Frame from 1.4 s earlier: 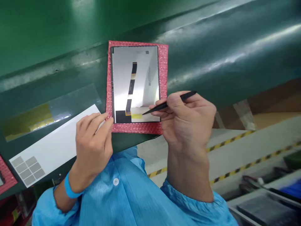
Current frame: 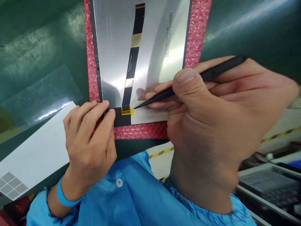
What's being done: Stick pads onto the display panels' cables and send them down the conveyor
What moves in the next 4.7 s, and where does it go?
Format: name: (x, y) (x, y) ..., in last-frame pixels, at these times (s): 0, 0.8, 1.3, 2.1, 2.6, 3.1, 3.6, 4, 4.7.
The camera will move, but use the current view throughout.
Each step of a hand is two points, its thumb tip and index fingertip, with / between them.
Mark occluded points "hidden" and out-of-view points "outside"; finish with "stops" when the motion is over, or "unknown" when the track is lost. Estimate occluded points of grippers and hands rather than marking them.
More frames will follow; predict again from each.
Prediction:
black tweezers: (189, 82) (189, 82) (197, 83) (63, 141) (14, 162) (14, 158) (47, 149) (167, 87) (163, 75)
white backing sheet with gray pads: (38, 151) (38, 151) (38, 151) (51, 163) (50, 152) stops
small yellow tape piece: (128, 111) (127, 111) (127, 111) (124, 122) (124, 122) (124, 122) (124, 122) (124, 122) hidden
gray adhesive pad: hidden hidden hidden hidden (38, 162) (40, 160) (65, 154) (132, 113) (129, 116)
left hand: (107, 125)/(122, 114) (107, 126)/(122, 118) (122, 126)/(124, 112) (28, 171)/(22, 160) (42, 168)/(27, 157) (43, 168)/(27, 156) (29, 169)/(15, 159) (99, 130)/(107, 119) (104, 121)/(112, 111)
right hand: (171, 70)/(173, 79) (170, 72)/(172, 82) (187, 62)/(187, 82) unknown

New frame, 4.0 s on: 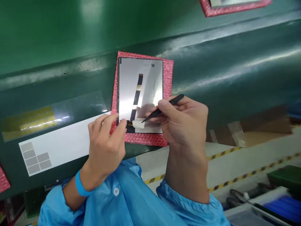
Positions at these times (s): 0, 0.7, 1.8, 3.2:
black tweezers: (163, 109) (161, 102) (160, 102) (177, 106)
gray adhesive pad: (138, 124) (136, 126) (136, 127) (126, 123)
left hand: (119, 129)/(126, 123) (120, 126)/(128, 118) (120, 125)/(128, 120) (145, 142)/(140, 120)
right hand: (157, 97)/(161, 106) (151, 95)/(153, 102) (150, 97)/(152, 102) (173, 93)/(173, 103)

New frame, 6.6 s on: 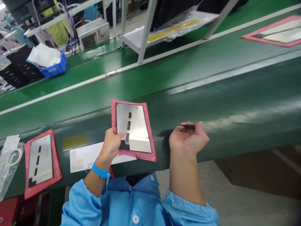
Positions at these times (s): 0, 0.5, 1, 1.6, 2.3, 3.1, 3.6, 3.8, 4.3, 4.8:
black tweezers: (188, 127) (107, 128) (96, 129) (105, 125) (148, 133) (149, 133) (149, 133) (155, 132) (158, 136) (127, 139)
display panel on pink bubble wrap: (133, 129) (143, 125) stops
white backing sheet with gray pads: (99, 157) (99, 157) (99, 157) (99, 157) (99, 157) (99, 157) (99, 157) (99, 157) (99, 157) (105, 158)
small yellow tape piece: hidden hidden (93, 139) (98, 138) (135, 145) (136, 145) (137, 145) (138, 147) (136, 147) (134, 147)
left hand: (131, 127)/(128, 129) (90, 142)/(93, 139) (93, 144)/(92, 136) (91, 143)/(91, 136) (125, 146)/(128, 141) (127, 146)/(131, 142) (126, 147)/(133, 143) (128, 148)/(134, 143) (138, 157)/(136, 145) (94, 166)/(89, 150)
right hand: (202, 120)/(197, 127) (101, 125)/(108, 125) (92, 127)/(97, 128) (100, 122)/(108, 124) (142, 127)/(147, 131) (144, 129)/(146, 131) (144, 130)/(144, 131) (150, 129)/(150, 132) (152, 129)/(157, 135) (120, 134)/(126, 138)

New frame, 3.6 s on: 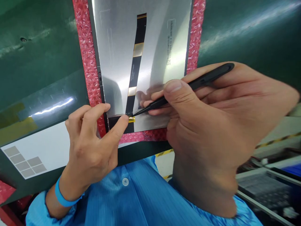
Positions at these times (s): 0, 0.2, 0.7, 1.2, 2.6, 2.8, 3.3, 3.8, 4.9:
black tweezers: (182, 91) (208, 86) (207, 97) (124, 154) (171, 110) (168, 98) (160, 92) (164, 89) (162, 89)
white backing sheet with gray pads: (56, 148) (56, 148) (56, 148) (72, 159) (60, 158) stops
small yellow tape piece: (131, 119) (130, 118) (126, 120) (123, 121) (123, 121) (123, 121) hidden hidden hidden
gray adhesive pad: hidden hidden hidden hidden (122, 133) (127, 126) (121, 123) (123, 121) (124, 121)
left hand: (109, 129)/(125, 120) (112, 130)/(125, 120) (133, 141)/(130, 120) (53, 178)/(25, 163) (51, 174)/(35, 167) (93, 157)/(95, 148) (111, 132)/(112, 120) (112, 132)/(112, 121) (110, 131)/(119, 123)
right hand: (160, 82)/(165, 89) (180, 77)/(188, 88) (193, 75)/(206, 95) (92, 131)/(121, 146) (150, 92)/(170, 99) (151, 81)/(168, 90) (142, 80)/(153, 86) (145, 81)/(154, 88) (144, 79)/(151, 89)

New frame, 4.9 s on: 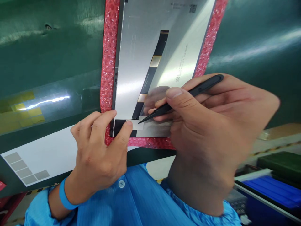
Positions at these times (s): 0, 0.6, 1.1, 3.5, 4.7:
black tweezers: (181, 99) (202, 103) (197, 100) (266, 42) (249, 114)
white backing sheet with gray pads: (59, 154) (59, 154) (59, 154) (59, 154) (71, 162)
gray adhesive pad: (135, 125) (138, 125) (124, 123) hidden hidden
left hand: (118, 133)/(129, 126) (133, 140)/(133, 125) (138, 146)/(131, 120) unknown
right hand: (163, 87)/(169, 98) (186, 85)/(201, 97) (197, 80)/(196, 94) unknown

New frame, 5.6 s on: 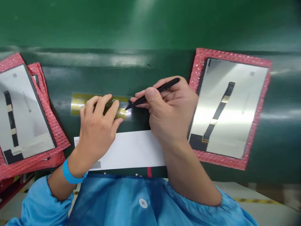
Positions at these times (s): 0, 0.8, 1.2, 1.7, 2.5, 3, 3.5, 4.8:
black tweezers: (152, 94) outside (300, 124) outside outside (297, 139) hidden outside
white backing sheet with gray pads: (125, 151) (125, 151) (125, 151) (125, 151) (125, 151) (125, 151) (121, 149) (135, 147)
small yellow tape piece: (122, 112) (240, 135) (220, 133) (226, 133) (219, 133) hidden hidden (216, 137)
left hand: (118, 116)/(119, 104) (141, 127)/(154, 114) (209, 142)/(217, 132) (202, 143)/(216, 132) (204, 143)/(220, 133) (208, 159)/(212, 137) (90, 168)/(89, 145) (134, 160)/(140, 150)
right hand: (146, 83)/(154, 89) outside (295, 107)/(294, 120) (286, 109)/outside (298, 111)/outside (298, 125)/outside unknown

